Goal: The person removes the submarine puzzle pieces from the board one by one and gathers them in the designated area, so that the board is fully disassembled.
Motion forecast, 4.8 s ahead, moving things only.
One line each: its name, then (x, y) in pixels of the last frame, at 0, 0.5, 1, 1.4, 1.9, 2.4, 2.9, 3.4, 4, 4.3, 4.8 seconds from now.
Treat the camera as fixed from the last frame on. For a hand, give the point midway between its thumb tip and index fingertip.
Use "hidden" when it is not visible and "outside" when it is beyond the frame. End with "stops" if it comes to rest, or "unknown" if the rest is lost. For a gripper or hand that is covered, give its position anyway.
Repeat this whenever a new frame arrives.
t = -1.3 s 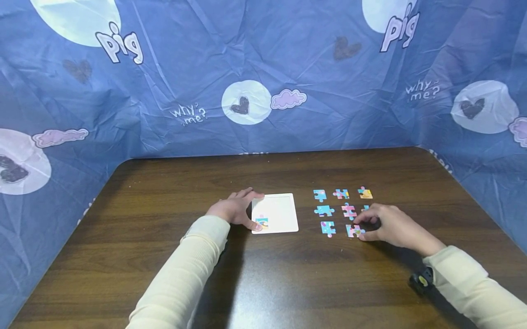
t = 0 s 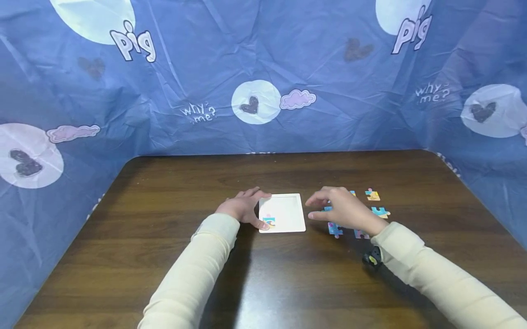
blue and orange corner puzzle piece: (269, 222) (269, 222) (269, 222) (269, 223) (270, 223) (278, 218) (282, 218) (288, 212) (318, 204) (333, 207) (354, 212)
right hand: (303, 209) (279, 212) (269, 218) (270, 221) (270, 220) (279, 216) (281, 216) (287, 210) (315, 204) (330, 205) (348, 211)

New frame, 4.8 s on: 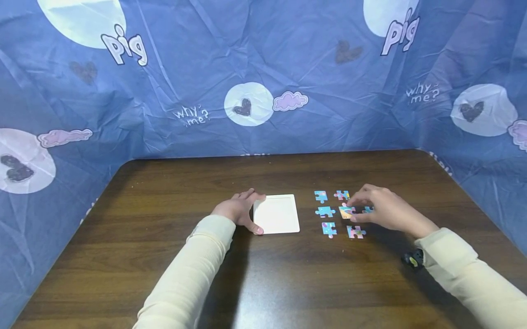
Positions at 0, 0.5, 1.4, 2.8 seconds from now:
blue and orange corner puzzle piece: (347, 212) (367, 220) (379, 232) (380, 232)
right hand: (341, 211) (360, 219) (372, 230) (345, 210)

